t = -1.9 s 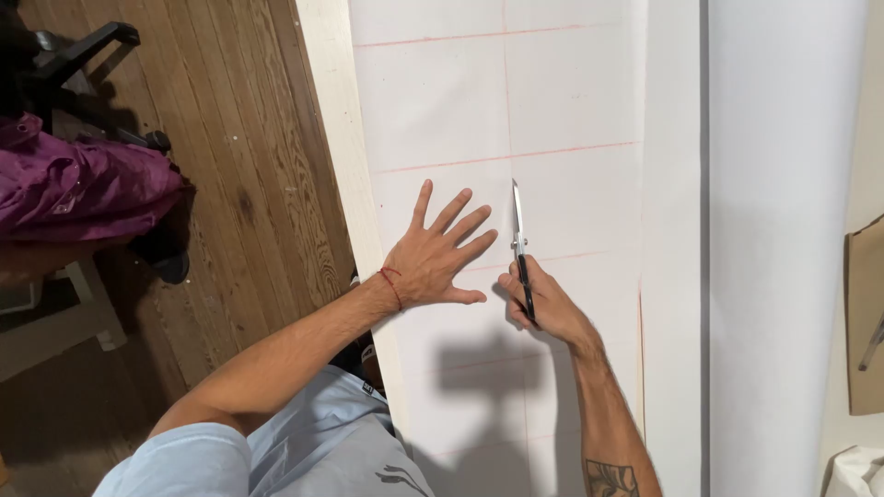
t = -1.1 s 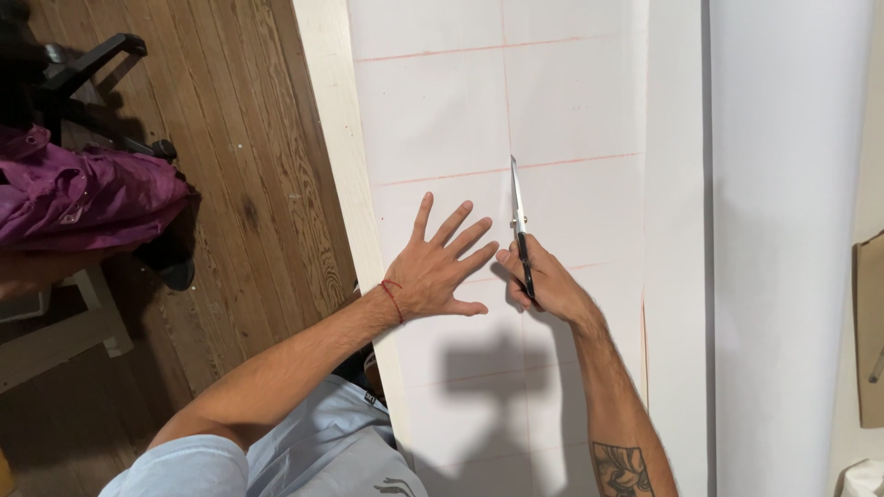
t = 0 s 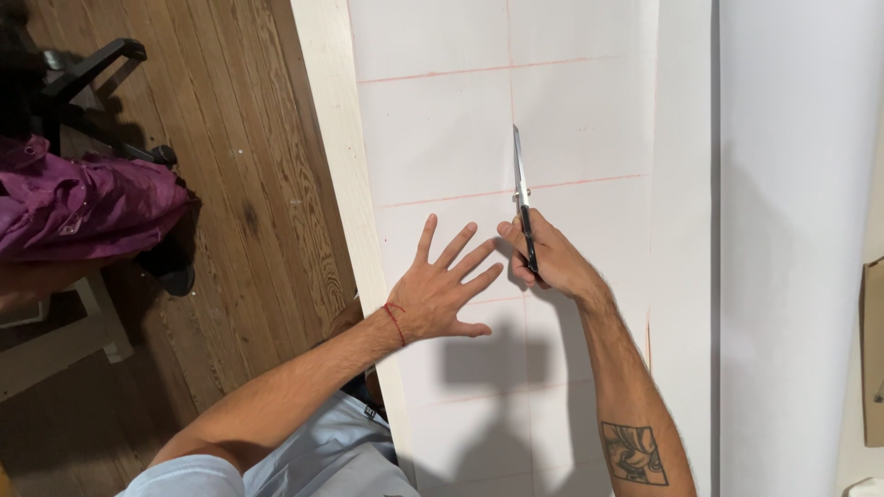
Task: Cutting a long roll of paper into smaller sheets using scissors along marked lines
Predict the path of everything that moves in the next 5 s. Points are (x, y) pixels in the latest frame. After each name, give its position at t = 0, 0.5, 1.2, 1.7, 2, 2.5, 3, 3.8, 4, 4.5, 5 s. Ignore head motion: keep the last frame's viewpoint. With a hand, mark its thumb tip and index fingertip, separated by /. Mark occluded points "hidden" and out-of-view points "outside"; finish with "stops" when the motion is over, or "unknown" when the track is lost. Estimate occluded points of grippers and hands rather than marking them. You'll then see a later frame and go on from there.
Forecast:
black-handled scissors: (524, 204) (519, 180) (517, 139) (516, 105) (515, 87) (516, 56) (512, 20) (570, 144) (551, 351) outside outside
white paper strip with red lines: (456, 311) (459, 312) (456, 308) (455, 304) (454, 301) (455, 296) (456, 293) (447, 314) (441, 324) (451, 421) (470, 450)
left hand: (491, 331)/(498, 269) (488, 331)/(499, 270) (487, 327)/(499, 270) (488, 328)/(499, 270) (490, 330)/(498, 269) (494, 329)/(499, 271) (492, 328)/(497, 270) (484, 340)/(495, 268) (479, 347)/(489, 271) (482, 420)/(496, 375) outside
right hand: (499, 223)/(512, 241) (495, 200)/(508, 220) (494, 157)/(508, 184) (486, 125)/(514, 147) (486, 107)/(512, 130) (483, 76)/(512, 100) (479, 38)/(513, 63) (545, 154)/(546, 200) (548, 384)/(528, 377) outside outside

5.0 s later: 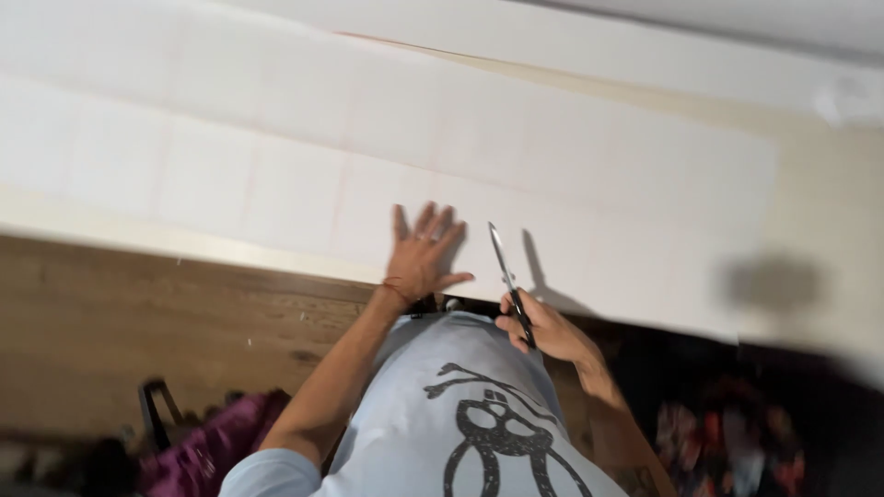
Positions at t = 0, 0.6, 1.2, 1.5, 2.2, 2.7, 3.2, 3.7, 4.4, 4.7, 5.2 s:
black-handled scissors: (511, 286) (622, 377) (732, 391) (707, 384) (680, 354) (685, 355) (685, 353) (685, 351) (695, 335) (700, 325) (710, 318)
white paper strip with red lines: (366, 210) (468, 221) (546, 230) (548, 236) (588, 237) (583, 232) (586, 231) (583, 230) (599, 239) (592, 235) (578, 232)
left hand: (477, 278)/(467, 223) (578, 310)/(585, 264) (626, 299)/(607, 257) (648, 311)/(652, 297) (700, 316)/(691, 306) (693, 310)/(691, 304) (693, 306)/(691, 301) (695, 309)/(689, 304) (712, 317)/(708, 310) (706, 316)/(703, 310) (697, 316)/(684, 312)
right hand: (499, 321)/(503, 315) (618, 388)/(591, 387) (725, 406)/(708, 421) (702, 394)/(687, 411) (669, 366)/(662, 377) (672, 365)/(667, 379) (674, 365)/(670, 378) (673, 361)/(671, 376) (684, 342)/(675, 359) (689, 331)/(678, 348) (700, 321)/(685, 339)

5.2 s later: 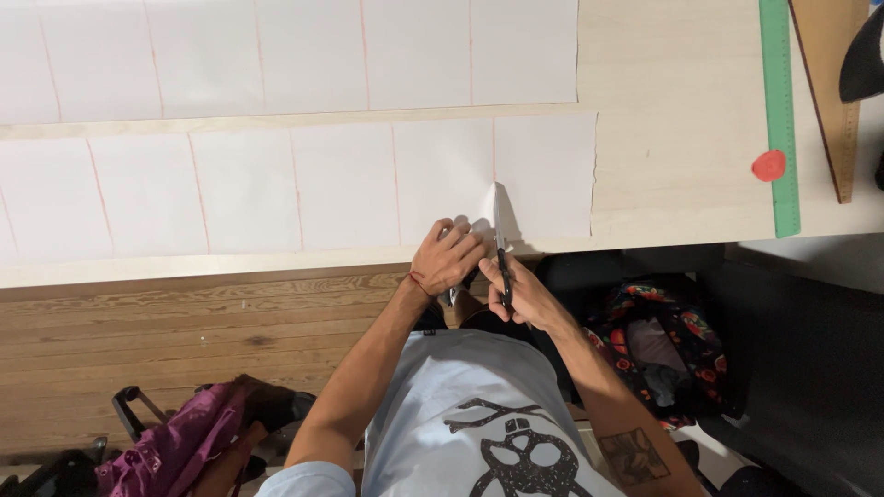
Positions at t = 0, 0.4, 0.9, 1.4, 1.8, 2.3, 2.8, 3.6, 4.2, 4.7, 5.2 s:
black-handled scissors: (501, 250) (503, 249) (503, 243) (503, 221) (502, 198) (501, 183) (506, 221) (418, 301) (410, 298) (406, 299) (402, 294)
white paper strip with red lines: (297, 188) (294, 192) (298, 189) (298, 189) (295, 187) (291, 188) (220, 197) (182, 201) (174, 201) (179, 198) (170, 203)
left hand: (485, 251)/(484, 247) (495, 261)/(494, 239) (500, 268)/(494, 243) (499, 270)/(493, 245) (500, 271)/(492, 245) (499, 270)/(495, 245) (497, 270)/(499, 244) (393, 247)/(393, 245) (384, 249)/(387, 243) (385, 251)/(389, 245) (376, 256)/(385, 248)
right hand: (481, 257)/(484, 277) (486, 257)/(481, 271) (483, 250)/(483, 271) (482, 225)/(486, 253) (481, 208)/(486, 231) (479, 193)/(487, 217) (494, 228)/(486, 258) (398, 318)/(407, 330) (391, 312)/(400, 327) (386, 312)/(395, 327) (382, 305)/(391, 322)

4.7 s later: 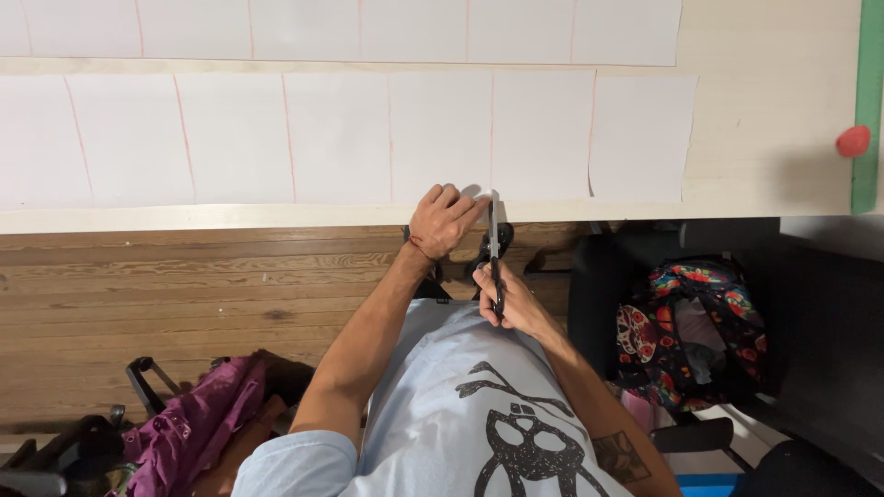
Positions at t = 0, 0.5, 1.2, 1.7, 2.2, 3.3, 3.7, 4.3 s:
black-handled scissors: (495, 257) (493, 251) (494, 231) (495, 215) (495, 200) (499, 197) (496, 199) (498, 182)
white paper strip with red lines: (291, 137) (286, 140) (286, 142) (285, 140) (281, 141) (269, 144) stops
left hand: (485, 205)/(486, 200) (479, 208)/(485, 202) (474, 211)/(483, 203) (477, 213)/(483, 204) (478, 212)/(474, 213) (501, 234)/(499, 207) (492, 239)/(495, 215) (497, 242)/(493, 215)
right hand: (476, 269)/(479, 285) (475, 261)/(477, 280) (475, 240)/(478, 259) (476, 222)/(477, 243) (472, 203)/(475, 225) (484, 195)/(476, 221) (478, 198)/(472, 221) (477, 185)/(478, 208)

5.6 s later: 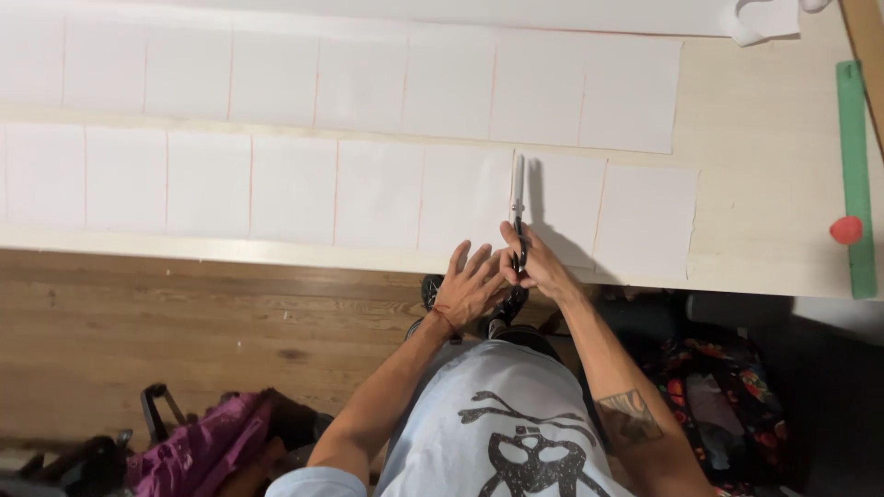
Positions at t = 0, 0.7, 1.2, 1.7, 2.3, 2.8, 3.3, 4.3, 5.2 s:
black-handled scissors: (518, 217) (475, 318) (424, 309) (420, 299) (417, 295) (414, 292) (414, 291) (408, 265) (408, 244)
white paper strip with red lines: (262, 188) (255, 193) (240, 185) (232, 179) (232, 178) (233, 177) (231, 178) (224, 182) (222, 180)
left hand: (509, 288)/(510, 265) (408, 260)/(405, 253) (405, 250)/(398, 250) (402, 242)/(398, 242) (405, 243)/(405, 243) (398, 248)/(407, 244) (399, 249)/(406, 243) (396, 253)/(406, 245) (405, 263)/(400, 249)
right hand: (502, 217)/(501, 237) (466, 343)/(468, 348) (410, 317)/(410, 333) (402, 309)/(406, 325) (397, 304)/(402, 320) (394, 301)/(400, 319) (394, 298)/(399, 314) (390, 264)/(394, 285) (387, 243)/(388, 271)

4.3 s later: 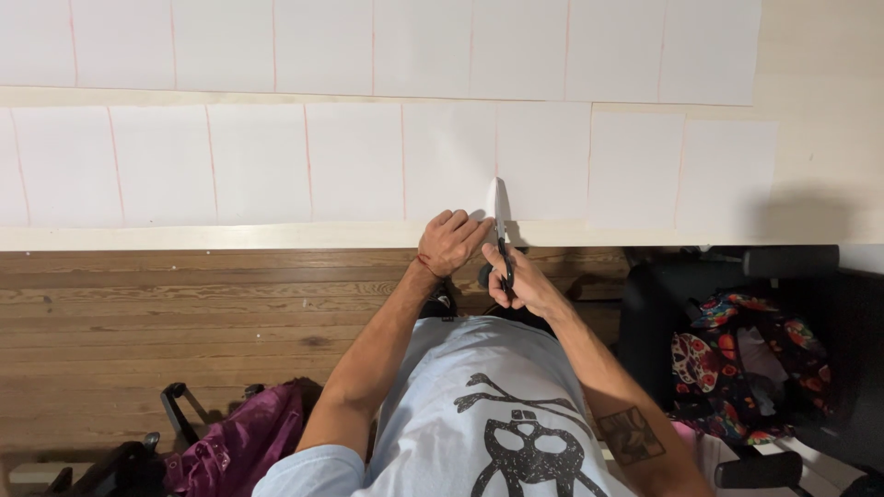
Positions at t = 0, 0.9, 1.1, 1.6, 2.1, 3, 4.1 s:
black-handled scissors: (501, 240) (504, 218) (504, 221) (501, 224) (503, 201) (504, 167) (421, 287)
white paper strip with red lines: (304, 163) (302, 161) (303, 161) (304, 165) (305, 165) (228, 163) (208, 165)
left hand: (485, 228)/(491, 219) (495, 238)/(485, 225) (500, 242)/(490, 226) (492, 255)/(489, 236) (491, 254)/(493, 234) (495, 249)/(497, 230) (394, 224)/(382, 213)
right hand: (487, 241)/(482, 263) (488, 218)/(477, 248) (488, 218)/(481, 247) (484, 228)/(476, 252) (485, 208)/(483, 235) (483, 169)/(487, 205) (403, 298)/(403, 312)

